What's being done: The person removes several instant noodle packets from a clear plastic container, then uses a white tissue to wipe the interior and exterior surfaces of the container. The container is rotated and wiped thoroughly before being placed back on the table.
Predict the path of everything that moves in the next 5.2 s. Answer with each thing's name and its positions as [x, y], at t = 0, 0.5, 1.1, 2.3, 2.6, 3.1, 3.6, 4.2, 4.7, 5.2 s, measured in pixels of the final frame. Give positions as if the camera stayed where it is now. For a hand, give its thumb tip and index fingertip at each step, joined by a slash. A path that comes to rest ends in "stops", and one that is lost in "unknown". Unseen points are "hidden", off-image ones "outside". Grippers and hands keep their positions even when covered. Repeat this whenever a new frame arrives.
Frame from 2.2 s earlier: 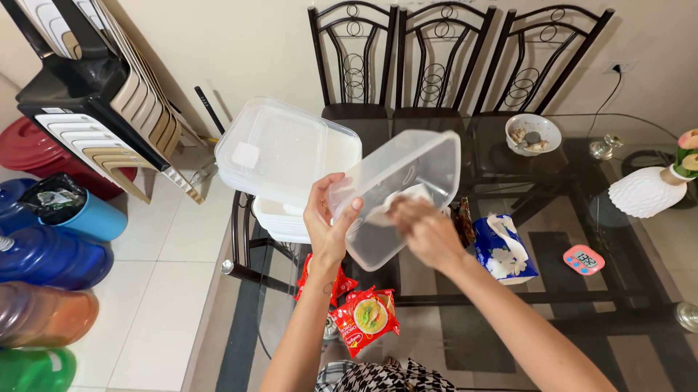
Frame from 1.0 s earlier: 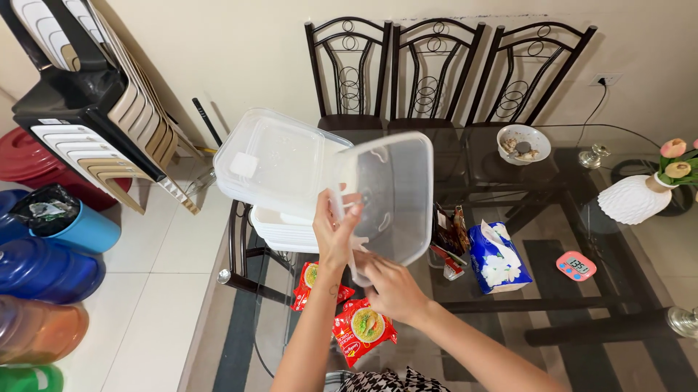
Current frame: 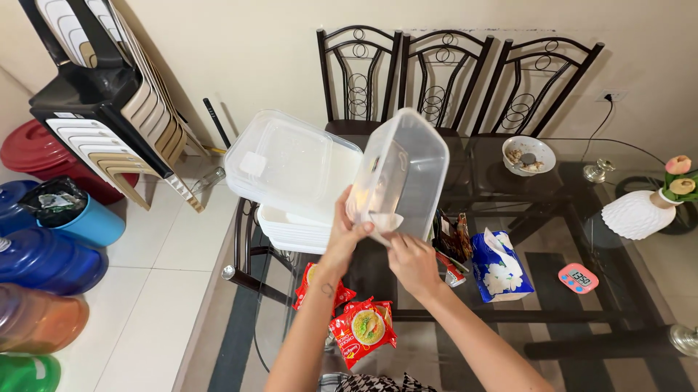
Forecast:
clear plastic container: [399, 176] [395, 213] [395, 218] [398, 205] [383, 201] [415, 243] [400, 224] [397, 230] [413, 236] [430, 266]
white tissue: [384, 222] [377, 236] [400, 223] [381, 236] [386, 249] [450, 182] [413, 221] [411, 222] [461, 197] [438, 247]
left hand: [374, 225]/[353, 189] [356, 222]/[352, 212] [364, 221]/[352, 208] [367, 227]/[358, 201] [336, 193]/[339, 191] [353, 204]/[354, 242] [344, 203]/[357, 239] [348, 202]/[356, 241] [348, 197]/[352, 234] [399, 192]/[376, 226]
right hand: [393, 249]/[387, 236] [408, 258]/[387, 235] [414, 253]/[396, 227] [395, 273]/[381, 248] [406, 271]/[399, 258] [444, 210]/[455, 184] [419, 235]/[422, 237] [425, 226]/[430, 221] [465, 211]/[468, 206] [450, 232]/[444, 240]

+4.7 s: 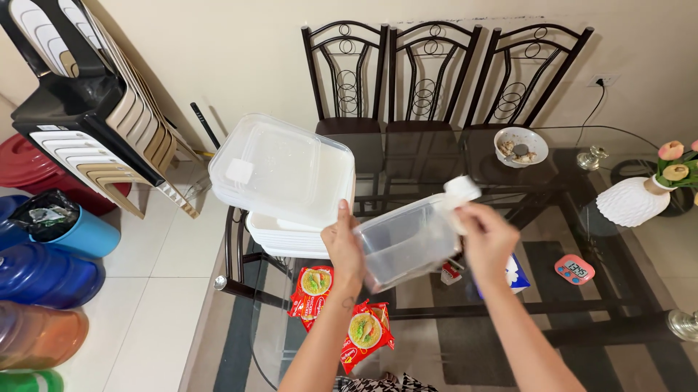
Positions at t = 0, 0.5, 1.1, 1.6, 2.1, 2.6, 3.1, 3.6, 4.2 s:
clear plastic container: [408, 241] [426, 272] [448, 192] [447, 180] [422, 184] [424, 189] [439, 211] [426, 189] [394, 177]
white tissue: [456, 199] [434, 251] [404, 230] [384, 227] [390, 235] [375, 239] [386, 237] [374, 237] [364, 241]
left hand: [341, 203]/[346, 241] [393, 197]/[371, 232] [370, 211]/[396, 206] [359, 238]/[386, 195] [344, 246]/[369, 202] [345, 243]/[369, 203] [367, 253]/[380, 204] [323, 223]/[387, 206] [316, 225]/[382, 195]
right hand: [461, 213]/[463, 208] [445, 236]/[440, 244] [406, 255]/[410, 242] [384, 266]/[382, 245] [370, 279]/[380, 242] [370, 280]/[367, 253] [357, 289]/[372, 234] [385, 271]/[369, 251] [366, 293]/[354, 259]

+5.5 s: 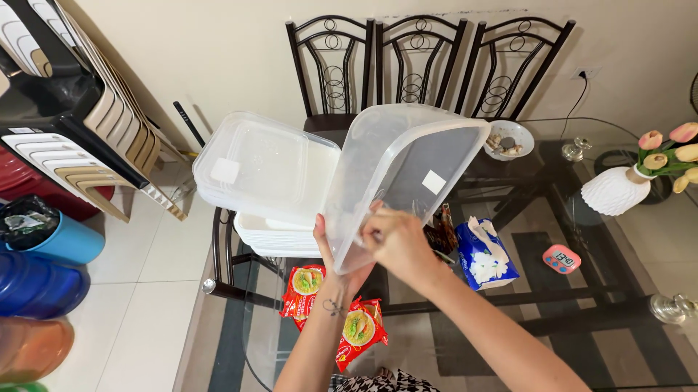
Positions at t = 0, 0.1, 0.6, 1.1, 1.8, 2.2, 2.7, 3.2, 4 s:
clear plastic container: [398, 177] [401, 178] [386, 169] [389, 179] [391, 185] [413, 184] [418, 176] [421, 179] [406, 169]
white tissue: [362, 226] [360, 227] [371, 196] [359, 218] [382, 186] [368, 208] [382, 180] [397, 150] [380, 215]
left hand: [313, 219]/[369, 201] [313, 214]/[365, 201] [307, 215]/[368, 198] [320, 222]/[358, 208] [319, 226]/[381, 222] [330, 220]/[393, 211] [333, 210]/[403, 207] [341, 213]/[413, 215] [323, 214]/[389, 210]
right hand: [366, 234]/[371, 234] [369, 234]/[368, 231] [372, 225]/[371, 217] [365, 227]/[360, 213] [394, 190]/[392, 182] [361, 209]/[357, 191] [355, 226]/[351, 214] [397, 141]/[397, 136] [386, 220]/[378, 216]

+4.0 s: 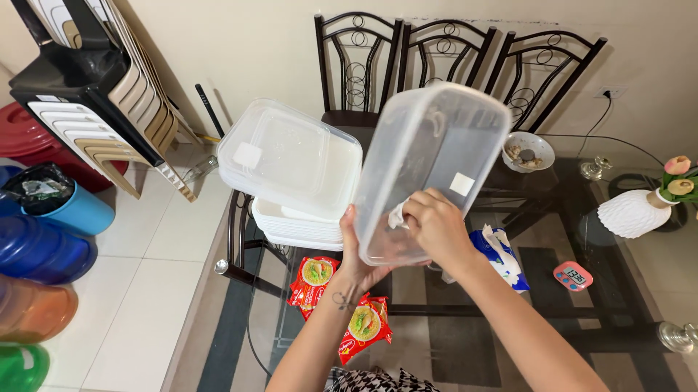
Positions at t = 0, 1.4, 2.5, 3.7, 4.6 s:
clear plastic container: [429, 172] [437, 190] [419, 182] [410, 172] [419, 247]
white tissue: [398, 216] [364, 243] [368, 237] [405, 235] [437, 199]
left hand: [342, 209]/[407, 212] [340, 221]/[406, 212] [333, 219]/[382, 213] [341, 197]/[415, 226] [407, 217]/[392, 241]
right hand: [404, 221]/[396, 216] [386, 274]/[371, 257] [379, 256]/[369, 245] [424, 257]/[412, 238] [436, 200]/[430, 194]

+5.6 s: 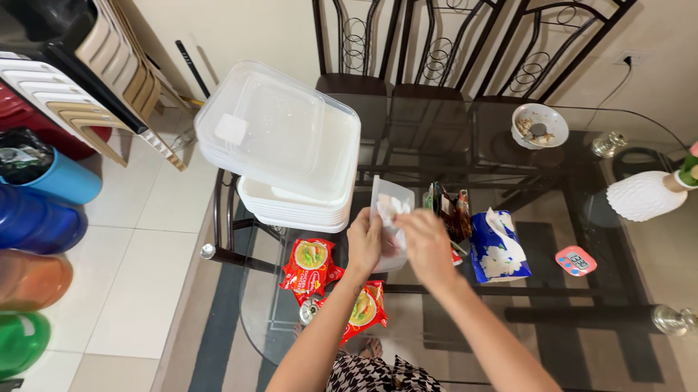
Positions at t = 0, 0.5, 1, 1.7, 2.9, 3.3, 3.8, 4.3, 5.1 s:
clear plastic container: [393, 223] [379, 223] [379, 226] [388, 224] [405, 212] [415, 213] [415, 225] [413, 222] [407, 214]
white tissue: [390, 210] [381, 196] [378, 196] [390, 204] [406, 221] [412, 210] [425, 196] [418, 212] [426, 214]
left hand: [377, 209]/[387, 214] [363, 210]/[373, 214] [360, 208]/[372, 214] [372, 209]/[381, 218] [404, 218]/[402, 216] [398, 219]/[400, 221] [408, 244]/[405, 207] [423, 264]/[421, 208] [423, 265]/[419, 207]
right hand: [404, 227]/[396, 219] [389, 209]/[383, 201] [393, 211]/[386, 205] [400, 224]/[397, 221] [414, 220]/[411, 210] [405, 222]/[410, 214] [424, 209]/[425, 199] [419, 214]/[421, 208] [428, 217]/[434, 212]

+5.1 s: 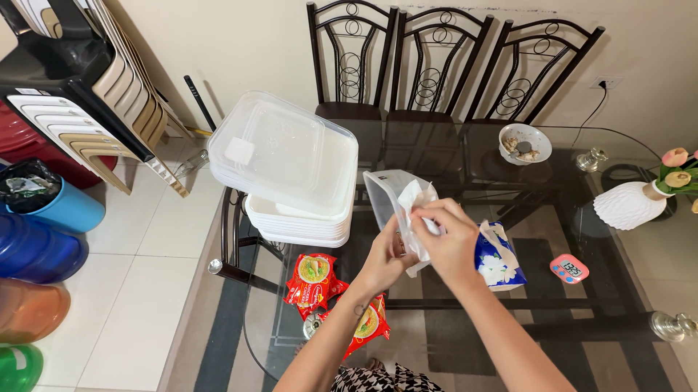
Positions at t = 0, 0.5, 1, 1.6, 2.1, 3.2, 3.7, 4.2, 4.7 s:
clear plastic container: [399, 213] [396, 218] [413, 235] [396, 219] [390, 221] [397, 221] [397, 214] [410, 219] [425, 231]
white tissue: [416, 209] [427, 206] [457, 207] [424, 219] [422, 216] [400, 231] [400, 221] [465, 219] [405, 212]
left hand: [416, 259]/[410, 206] [420, 262]/[412, 208] [400, 258]/[407, 203] [391, 203]/[401, 196] [392, 207]/[402, 200] [372, 197]/[390, 200] [320, 206]/[342, 232] [328, 205]/[346, 240] [361, 202]/[360, 242]
right hand: [418, 212]/[422, 207] [423, 210]/[427, 205] [461, 196]/[468, 183] [424, 215]/[430, 211] [419, 217]/[423, 212] [410, 246]/[404, 237] [414, 228]/[412, 217] [482, 223]/[483, 222] [419, 240]/[414, 228]

